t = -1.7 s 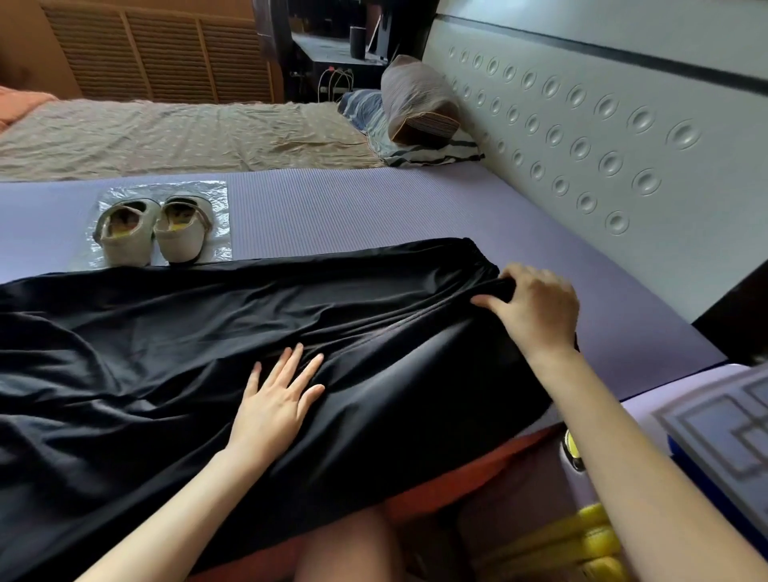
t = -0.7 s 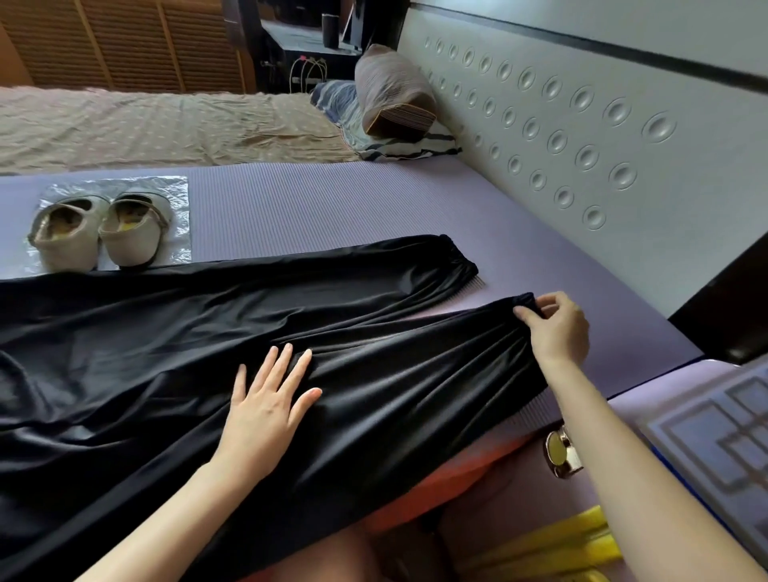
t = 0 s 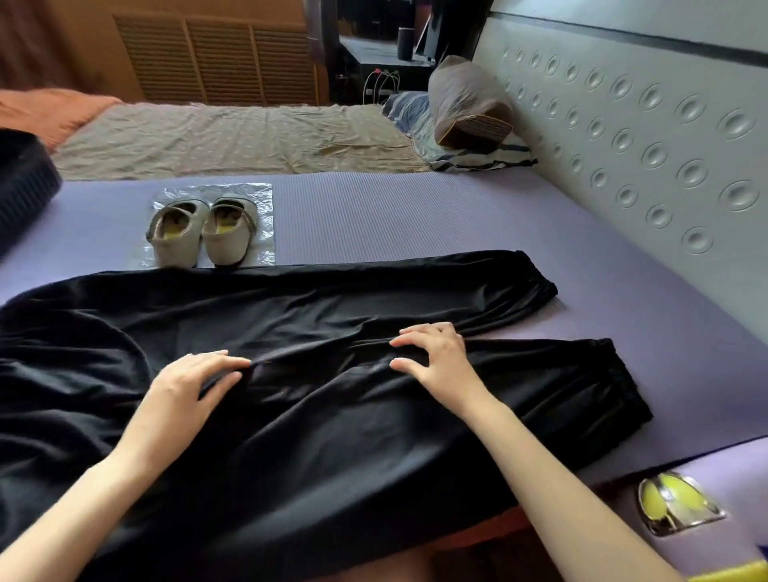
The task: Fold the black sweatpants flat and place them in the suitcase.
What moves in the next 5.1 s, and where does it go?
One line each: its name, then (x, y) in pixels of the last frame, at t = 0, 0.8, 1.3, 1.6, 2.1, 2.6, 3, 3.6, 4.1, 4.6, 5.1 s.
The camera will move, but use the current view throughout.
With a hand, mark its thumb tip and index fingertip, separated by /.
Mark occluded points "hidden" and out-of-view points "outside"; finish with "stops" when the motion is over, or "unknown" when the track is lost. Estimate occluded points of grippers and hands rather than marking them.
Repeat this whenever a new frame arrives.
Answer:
black sweatpants: (276, 396) (247, 392) (247, 386) (207, 397) (198, 407) (169, 386) (117, 399) (105, 389) (126, 379) (126, 372) (120, 379)
left hand: (238, 380)/(251, 361) (155, 359)/(138, 337) (201, 386)/(224, 338) (115, 378)/(104, 344) (33, 407)/(23, 375) outside outside outside outside outside outside
right hand: (390, 361)/(390, 342) (313, 366)/(322, 326) (300, 355)/(307, 351) (207, 368)/(220, 320) (133, 372)/(162, 324) outside outside outside outside outside outside

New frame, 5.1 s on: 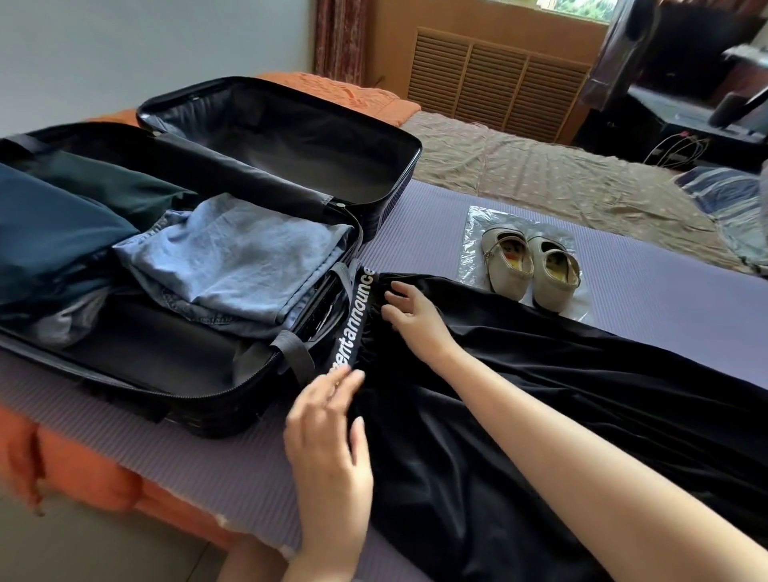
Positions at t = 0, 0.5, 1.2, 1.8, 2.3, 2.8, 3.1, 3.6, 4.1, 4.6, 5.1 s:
black sweatpants: (558, 426) (552, 423) (536, 428) (596, 517) (617, 548) (654, 575) (645, 572) outside outside outside outside
left hand: (357, 413)/(359, 372) (407, 398)/(387, 382) (402, 395)/(382, 362) (285, 445)/(279, 407) (286, 416)/(269, 408) (334, 459)/(312, 441) (449, 554)/(440, 512) (421, 534)/(433, 522) (404, 553)/(421, 549) outside outside
right hand: (381, 308)/(390, 286) (433, 292)/(444, 268) (438, 315)/(443, 303) (375, 520)/(361, 508) (430, 550)/(439, 518) (507, 529)/(506, 482) (577, 522)/(569, 494) (633, 577)/(640, 571) outside outside outside

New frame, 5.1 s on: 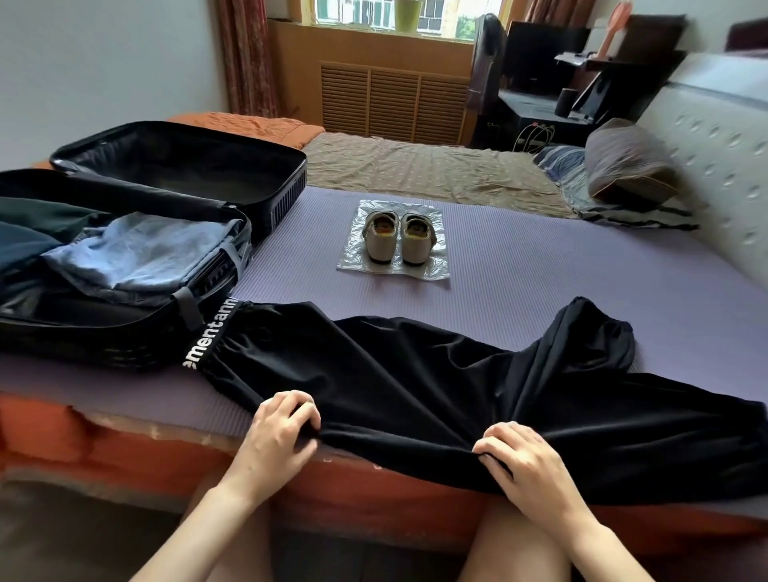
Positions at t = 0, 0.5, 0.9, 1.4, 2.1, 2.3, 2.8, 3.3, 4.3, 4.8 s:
black sweatpants: (456, 402) (458, 400) (450, 394) (445, 394) (431, 394) (435, 392) (423, 395) (447, 397) (471, 400) (449, 403)
left hand: (319, 444)/(317, 431) (447, 443)/(447, 434) (486, 468)/(486, 443) (492, 436)/(486, 442) (504, 443)/(489, 415) (502, 443)/(486, 416) (522, 433)/(508, 394) (515, 368)/(510, 347) (490, 334)/(493, 325) (575, 460)/(569, 417)
right hand: (483, 451)/(477, 454) (556, 400)/(552, 391) (543, 347)/(565, 346) (632, 460)/(641, 442) (588, 355)/(603, 344) (702, 372)/(702, 364) (763, 416)/outside (749, 401)/(757, 423) outside outside

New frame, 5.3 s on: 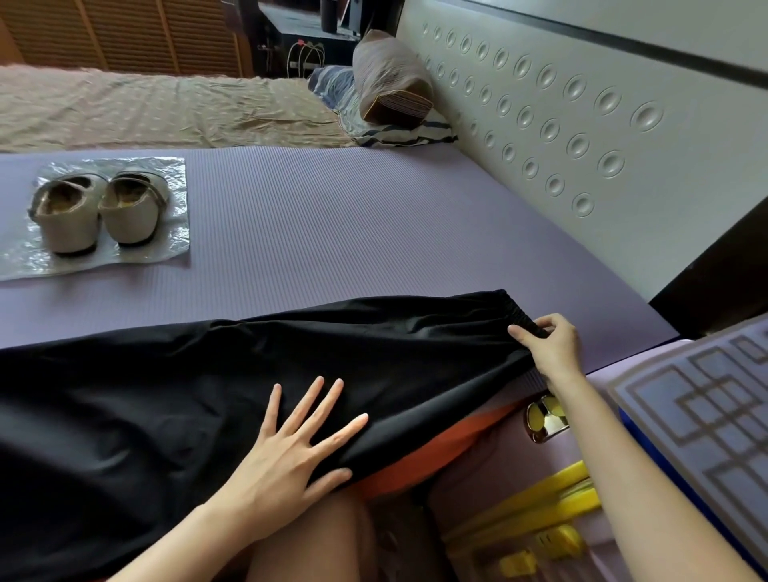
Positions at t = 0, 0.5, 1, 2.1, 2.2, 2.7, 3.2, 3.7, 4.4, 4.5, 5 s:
black sweatpants: (210, 414) (214, 419) (214, 418) (192, 418) (183, 421) (79, 447) (84, 444) (92, 444) (163, 415) (168, 410) (177, 406)
left hand: (350, 468)/(362, 413) (255, 384)/(230, 332) (281, 386)/(259, 338) (290, 368)/(276, 329) (281, 367)/(272, 330) (194, 337)/(235, 346) (211, 353)/(200, 336) (219, 355)/(219, 344) (353, 293)/(341, 287) (358, 298)/(345, 299) (346, 279)/(338, 270)
right hand: (507, 327)/(528, 327) (508, 311)/(516, 307) (499, 313)/(506, 328) (480, 318)/(492, 302) (456, 307)/(471, 293) (240, 422)/(263, 346) (284, 460)/(298, 389) (294, 452)/(279, 415) (380, 420)/(398, 427) (377, 425)/(396, 432) (388, 429)/(405, 431)

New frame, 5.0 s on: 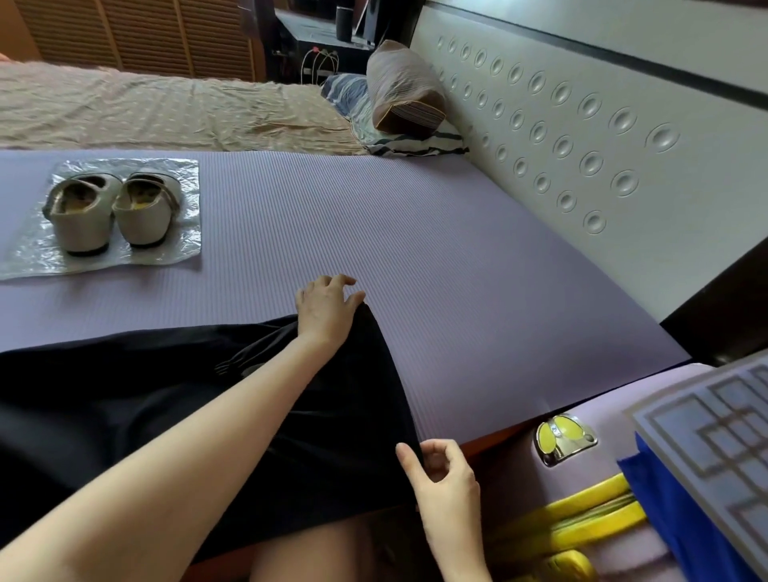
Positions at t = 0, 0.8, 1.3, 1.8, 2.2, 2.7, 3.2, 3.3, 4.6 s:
black sweatpants: (186, 414) (97, 453) (41, 476) (26, 489) (31, 479) (1, 510) (177, 440) (200, 432) (130, 460)
left hand: (359, 289)/(351, 280) (282, 399)/(276, 342) outside outside outside outside (24, 513)/outside (15, 515)/outside outside
right hand: (398, 446)/(415, 449) (301, 464)/(354, 376) (107, 468)/(209, 368) outside outside outside (70, 344)/(101, 346) (120, 341)/(161, 326) outside/(18, 298)

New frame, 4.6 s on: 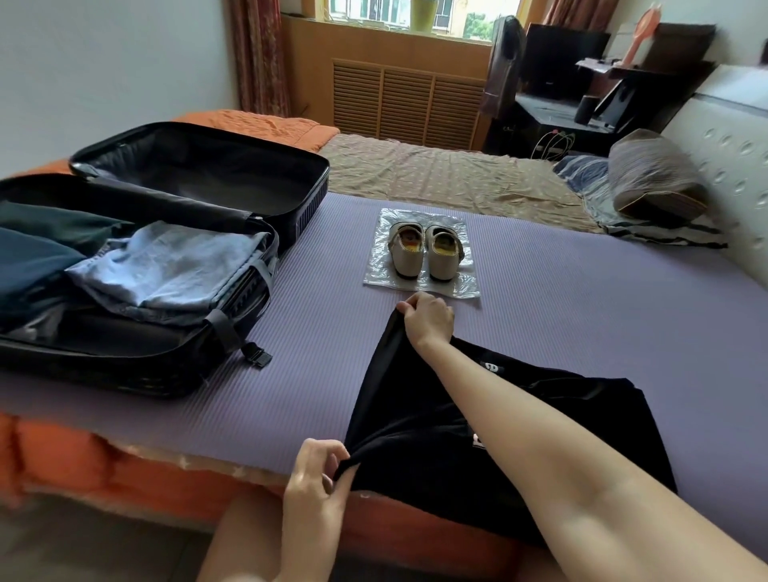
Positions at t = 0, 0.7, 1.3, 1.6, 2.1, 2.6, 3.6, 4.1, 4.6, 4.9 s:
black sweatpants: (498, 438) (509, 446) (513, 453) (514, 453) (505, 444) (499, 443) (473, 444) (490, 445) (463, 429) (432, 415)
left hand: (361, 469)/(353, 464) (341, 478)/(360, 459) (353, 460)/(345, 435) (360, 433)/(342, 415) (386, 376)/(363, 350) (441, 412)/(416, 364) (558, 463)/(531, 437) (553, 446)/(537, 409) (397, 360)/(405, 351) (342, 356)/(363, 361)
right hand: (404, 298)/(409, 304) (437, 451)/(423, 413) (469, 487)/(452, 450) (470, 441)/(462, 413) (477, 419)/(488, 390) (479, 445)/(480, 411) (650, 487)/(667, 494) (674, 454)/(680, 453) (485, 356)/(497, 355) (364, 385)/(366, 377)

